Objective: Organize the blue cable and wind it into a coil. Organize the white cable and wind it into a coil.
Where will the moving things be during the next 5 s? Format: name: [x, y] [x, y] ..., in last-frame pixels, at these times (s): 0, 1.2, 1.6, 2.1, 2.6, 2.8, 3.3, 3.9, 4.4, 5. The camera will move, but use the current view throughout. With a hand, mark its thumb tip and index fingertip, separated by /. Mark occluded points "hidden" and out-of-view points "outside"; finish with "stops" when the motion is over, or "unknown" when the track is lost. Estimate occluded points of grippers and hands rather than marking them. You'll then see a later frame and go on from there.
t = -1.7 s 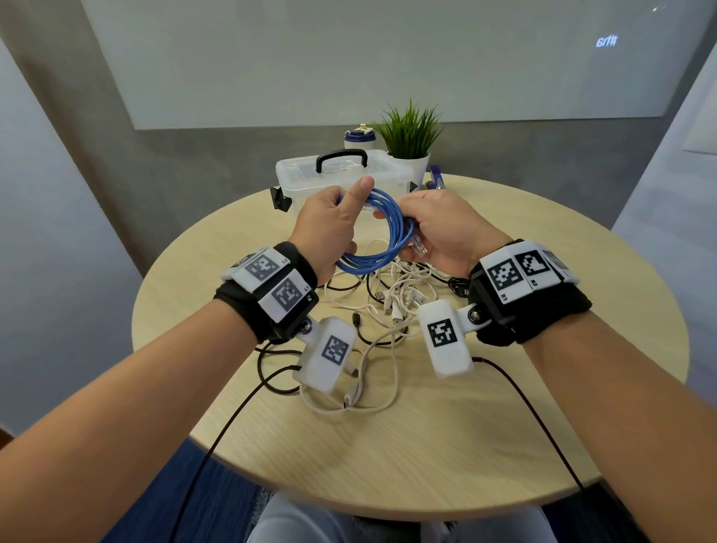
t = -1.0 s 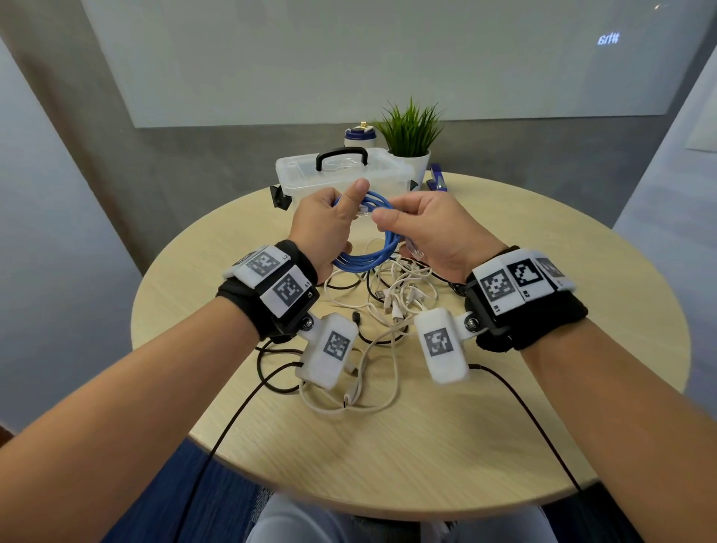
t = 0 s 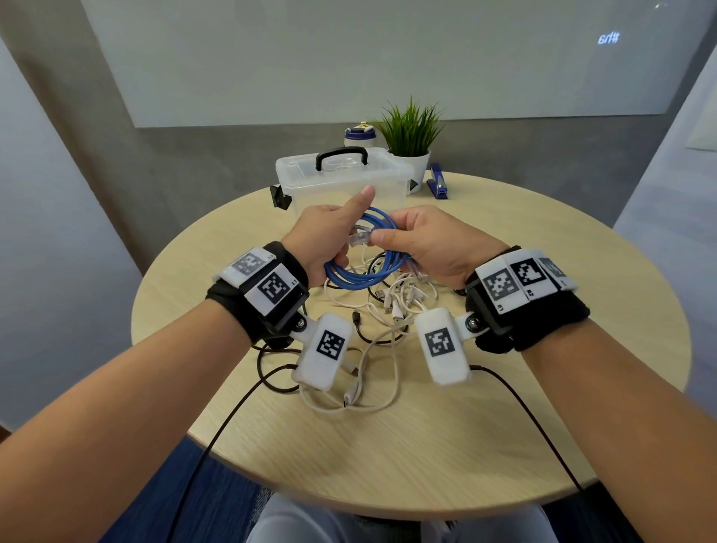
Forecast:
blue ethernet cable: [366, 250] [386, 224] [394, 234] [392, 240] [400, 246] [402, 244] [400, 247] [452, 286] [469, 320] [419, 336]
white USB cable: [398, 296] [398, 296] [398, 296] [398, 296] [398, 296] [398, 296] [398, 296] [398, 296] [376, 281] [365, 251]
tangle of black and white cables: [364, 325] [364, 325] [364, 325] [364, 325] [364, 325] [364, 325] [364, 325] [364, 325] [369, 297] [357, 295]
left hand: [373, 183]/[359, 226] [370, 175]/[378, 201] [387, 217]/[381, 201] [392, 212]/[385, 212] [398, 203]/[392, 207] [396, 199]/[387, 205] [394, 192]/[393, 204] [422, 277]/[391, 297] [361, 288]/[346, 306] [360, 226]/[353, 235]
right hand: [369, 236]/[361, 241] [388, 200]/[383, 193] [397, 221]/[390, 214] [396, 227]/[387, 230] [412, 228]/[402, 231] [412, 227]/[398, 219] [399, 226]/[387, 205] [442, 266]/[446, 279] [461, 302]/[470, 312] [439, 299]/[455, 300]

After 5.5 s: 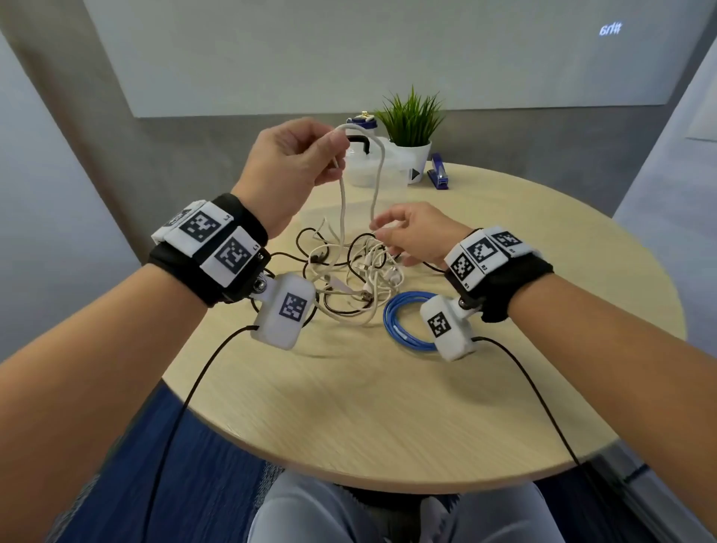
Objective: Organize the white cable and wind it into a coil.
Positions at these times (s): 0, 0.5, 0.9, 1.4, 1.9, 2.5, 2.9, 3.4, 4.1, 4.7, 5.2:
white USB cable: [361, 196] [366, 203] [372, 200] [375, 210] [360, 175] [380, 188] [373, 193] [371, 200] [371, 166] [374, 173] [353, 158]
tangle of black and white cables: [347, 274] [345, 280] [354, 281] [358, 286] [349, 272] [359, 297] [349, 287] [342, 287] [347, 283] [345, 282] [341, 289]
left hand: [343, 135]/[347, 148] [332, 202]/[333, 215] [389, 205]/[360, 153] [357, 176]/[362, 202] [305, 137]/[319, 159] [369, 271]/[368, 254] [324, 250]/[319, 251] [342, 175]/[337, 186] [335, 118]/[349, 135] [336, 180]/[344, 204] [358, 227]/[376, 203]
right hand: [375, 232]/[369, 231] [404, 198]/[399, 206] [388, 181]/[389, 191] [381, 219]/[382, 226] [393, 182]/[389, 188] [393, 130]/[386, 138] [399, 144]/[398, 150] [394, 152]/[393, 153] [388, 207]/[386, 210] [430, 148]/[422, 158] [407, 141]/[406, 152]

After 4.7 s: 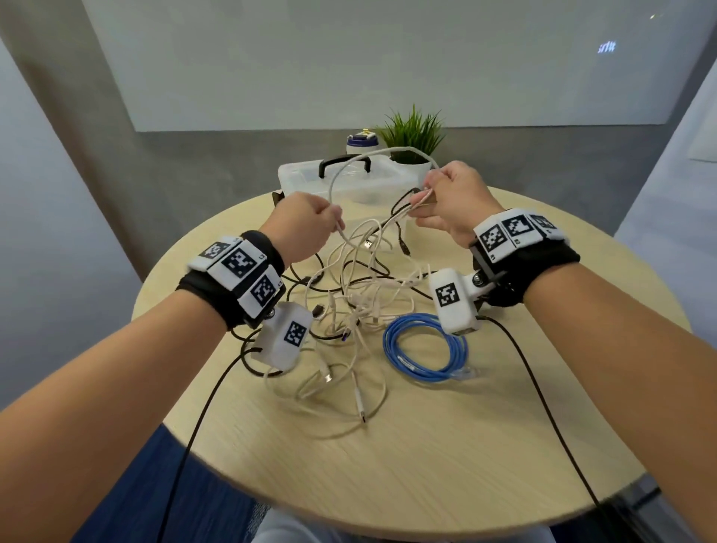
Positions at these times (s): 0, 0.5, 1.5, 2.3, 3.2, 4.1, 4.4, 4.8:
white USB cable: [375, 196] [354, 181] [378, 200] [393, 203] [409, 224] [413, 226] [390, 217] [393, 193]
tangle of black and white cables: [345, 308] [340, 315] [337, 309] [344, 315] [344, 315] [349, 326] [348, 315] [343, 313]
left hand: [336, 203]/[344, 227] [358, 250]/[377, 225] [293, 123]/[347, 162] [355, 184]/[367, 194] [403, 222]/[392, 238] [408, 281]/[409, 271] [396, 223]/[398, 235] [385, 201]/[381, 210]
right hand: [432, 170]/[424, 180] [409, 164]/[408, 175] [425, 171]/[421, 178] [396, 175]/[399, 189] [415, 192]/[403, 198] [439, 141]/[423, 150] [404, 194]/[402, 213] [405, 174]/[420, 209]

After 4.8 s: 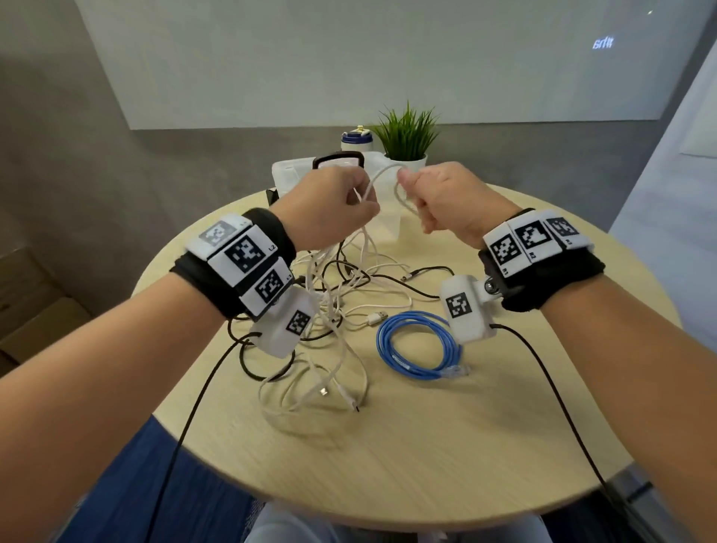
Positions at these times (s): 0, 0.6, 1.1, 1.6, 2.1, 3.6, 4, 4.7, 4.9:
white USB cable: [383, 188] [400, 173] [426, 185] [384, 203] [425, 183] [434, 194] [412, 222] [390, 210] [390, 210]
tangle of black and white cables: [334, 308] [334, 310] [341, 317] [340, 300] [346, 313] [352, 307] [363, 315] stops
left hand: [376, 196]/[372, 205] [343, 225]/[356, 238] [370, 260]/[364, 273] [341, 190]/[342, 207] [364, 276]/[357, 289] [366, 258]/[369, 264] [403, 207]/[399, 174] [382, 171]/[372, 205] [383, 165]/[373, 200]
right hand: [396, 169]/[411, 204] [441, 126]/[452, 156] [404, 164]/[402, 182] [383, 192]/[407, 221] [447, 128]/[430, 143] [428, 167]/[430, 187] [402, 165]/[412, 200] [394, 189]/[385, 178] [390, 190]/[381, 193]

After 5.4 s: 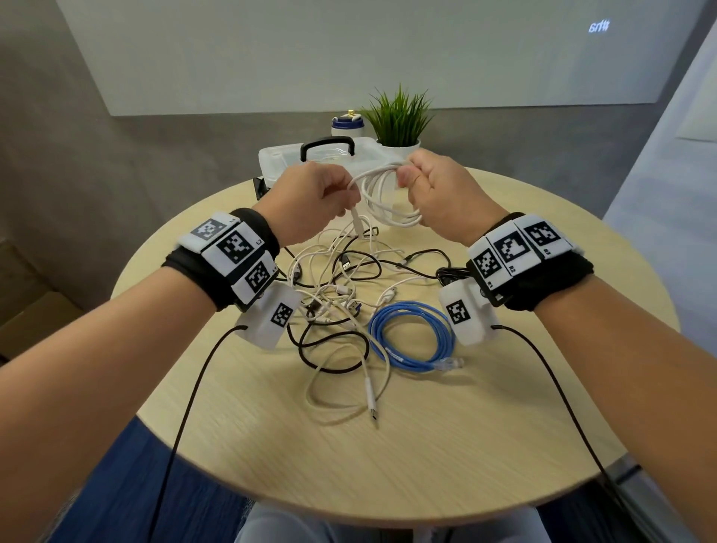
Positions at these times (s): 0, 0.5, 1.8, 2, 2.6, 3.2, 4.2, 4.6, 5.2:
white USB cable: [387, 196] [385, 189] [398, 208] [400, 217] [387, 211] [390, 216] [388, 216] [391, 208] [391, 215]
left hand: [352, 187]/[354, 199] [365, 171]/[380, 182] [399, 208]/[400, 217] [402, 225]/[404, 230] [378, 206]/[385, 207] [365, 240]/[368, 225] [392, 224]/[388, 198] [387, 186]/[385, 198] [390, 232]/[367, 210]
right hand: [400, 165]/[396, 182] [399, 164]/[396, 180] [404, 154]/[407, 183] [401, 165]/[398, 174] [384, 171]/[387, 191] [385, 176]/[407, 200] [390, 178]/[408, 200] [395, 172]/[384, 164] [388, 185]/[399, 199]

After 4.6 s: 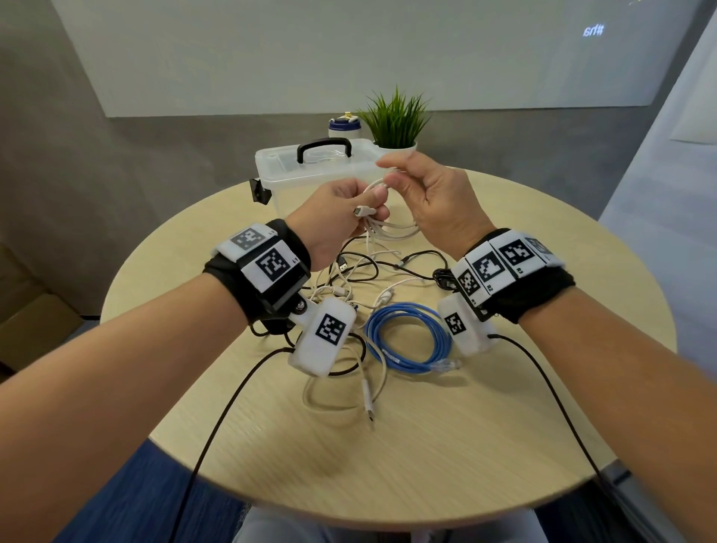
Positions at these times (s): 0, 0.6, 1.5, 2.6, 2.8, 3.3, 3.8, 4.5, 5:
white USB cable: [388, 209] [387, 216] [394, 211] [405, 189] [401, 192] [391, 202] [391, 205] stops
left hand: [384, 187]/[382, 199] [386, 234]/[364, 211] [372, 198]/[369, 208] [384, 168]/[397, 182] [392, 185]/[400, 189] [393, 200]/[397, 195] [395, 208]/[397, 208] [400, 232]/[387, 223] [396, 235]/[390, 222]
right hand: [391, 173]/[380, 166] [384, 186]/[395, 200] [396, 184]/[387, 188] [407, 156]/[414, 169] [404, 160]/[410, 172] [391, 169]/[400, 188] [389, 171]/[398, 188] [378, 178]/[381, 187] [381, 177]/[387, 193]

